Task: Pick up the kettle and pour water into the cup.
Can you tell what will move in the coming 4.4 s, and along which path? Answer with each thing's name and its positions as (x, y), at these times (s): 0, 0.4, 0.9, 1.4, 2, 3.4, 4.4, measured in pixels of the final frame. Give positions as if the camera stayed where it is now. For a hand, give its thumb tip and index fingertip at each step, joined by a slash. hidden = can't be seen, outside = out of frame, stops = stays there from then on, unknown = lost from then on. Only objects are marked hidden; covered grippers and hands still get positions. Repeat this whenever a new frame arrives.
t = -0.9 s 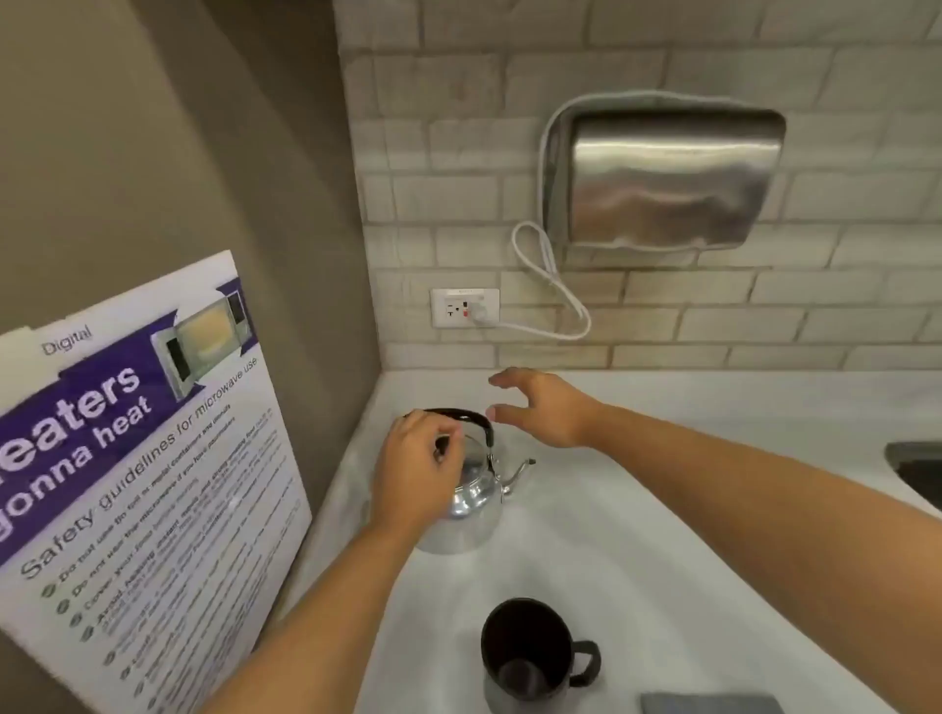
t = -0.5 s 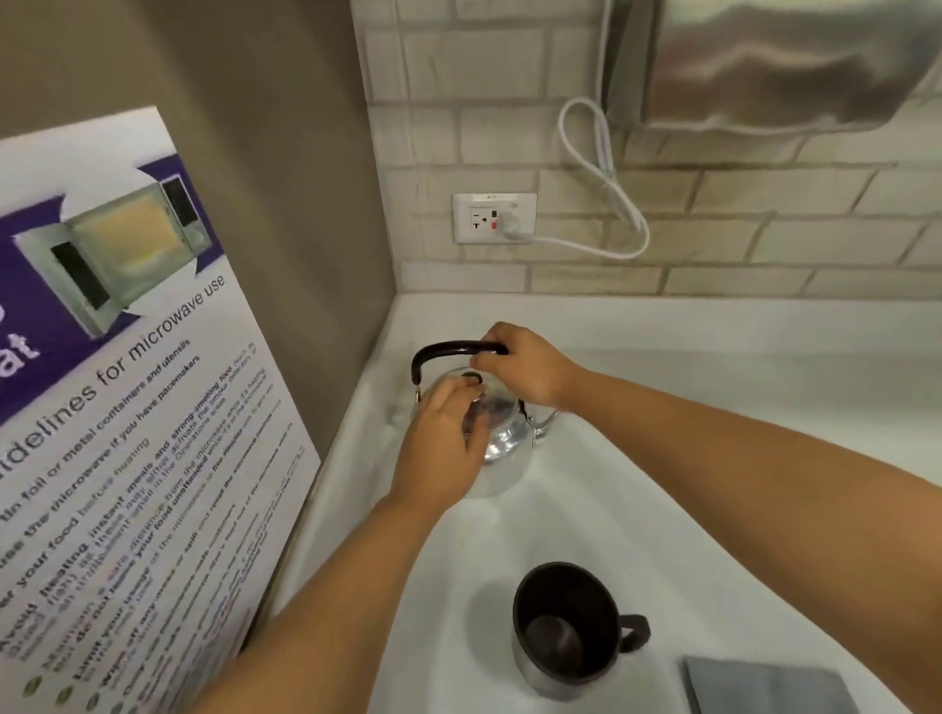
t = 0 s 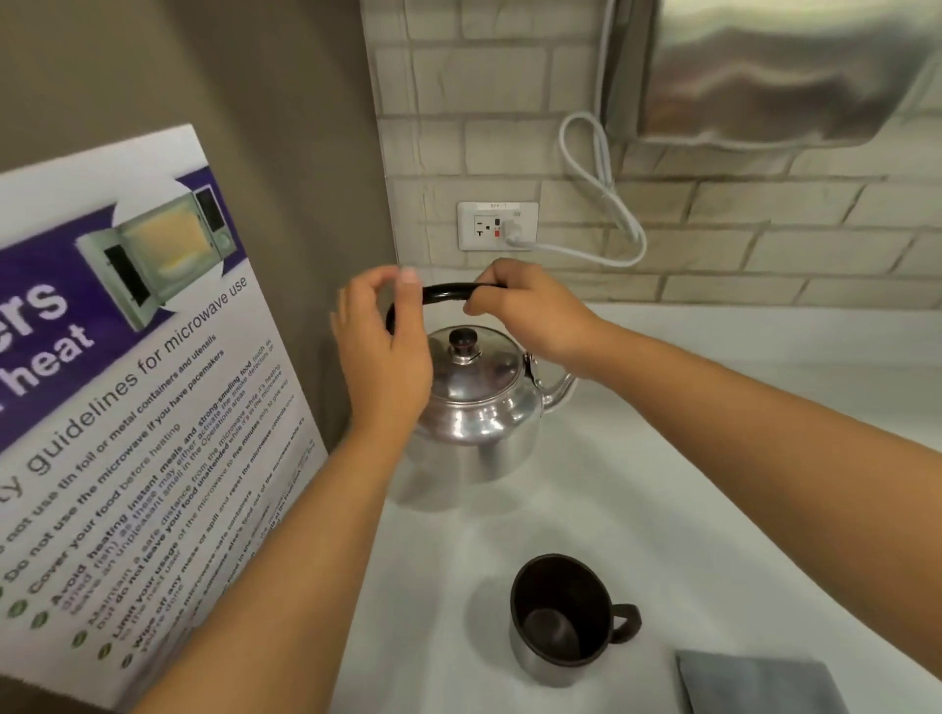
silver kettle with black handle: (471, 405) (455, 470) (447, 536) (436, 578) (446, 589) (421, 544) (437, 574)
dark brown mug: (561, 620) (561, 620) (559, 626) (600, 608) stops
left hand: (410, 271)/(418, 284) (398, 304)/(389, 360) (389, 350)/(375, 415) (407, 381)/(389, 447) (477, 400)/(461, 451) (508, 365)/(478, 409) (445, 392)/(414, 446)
right hand: (463, 301)/(475, 303) (509, 342)/(504, 326) (616, 585)/(614, 623) (660, 567)/(660, 608) stops

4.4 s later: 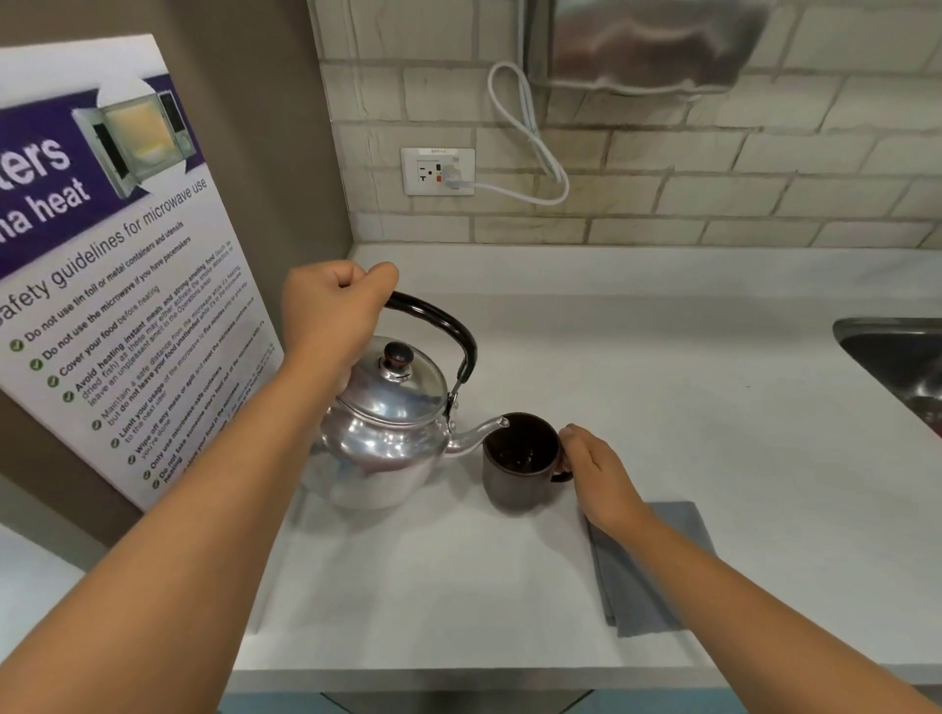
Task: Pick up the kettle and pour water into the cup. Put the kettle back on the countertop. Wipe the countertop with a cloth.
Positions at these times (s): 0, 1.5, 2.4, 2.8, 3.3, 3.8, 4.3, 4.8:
silver kettle with black handle: (383, 427) (426, 365) (429, 375) (428, 357) stops
folded gray cloth: (655, 565) (655, 565) (655, 565) (655, 565) (655, 543) (626, 449) (511, 616) (427, 490)
left hand: (382, 279)/(356, 310) (383, 273)/(390, 267) (398, 283)/(394, 304) (401, 291)/(391, 283) (421, 512)/(402, 463) (399, 508)/(399, 468) (368, 513)/(370, 474) (357, 514)/(362, 475)
right hand: (567, 432)/(567, 463) (447, 274)/(440, 272) (442, 287)/(454, 302) (493, 282)/(497, 282) (610, 543)/(606, 487) (594, 454)/(596, 415) (474, 654)/(462, 574) (383, 497)/(396, 449)

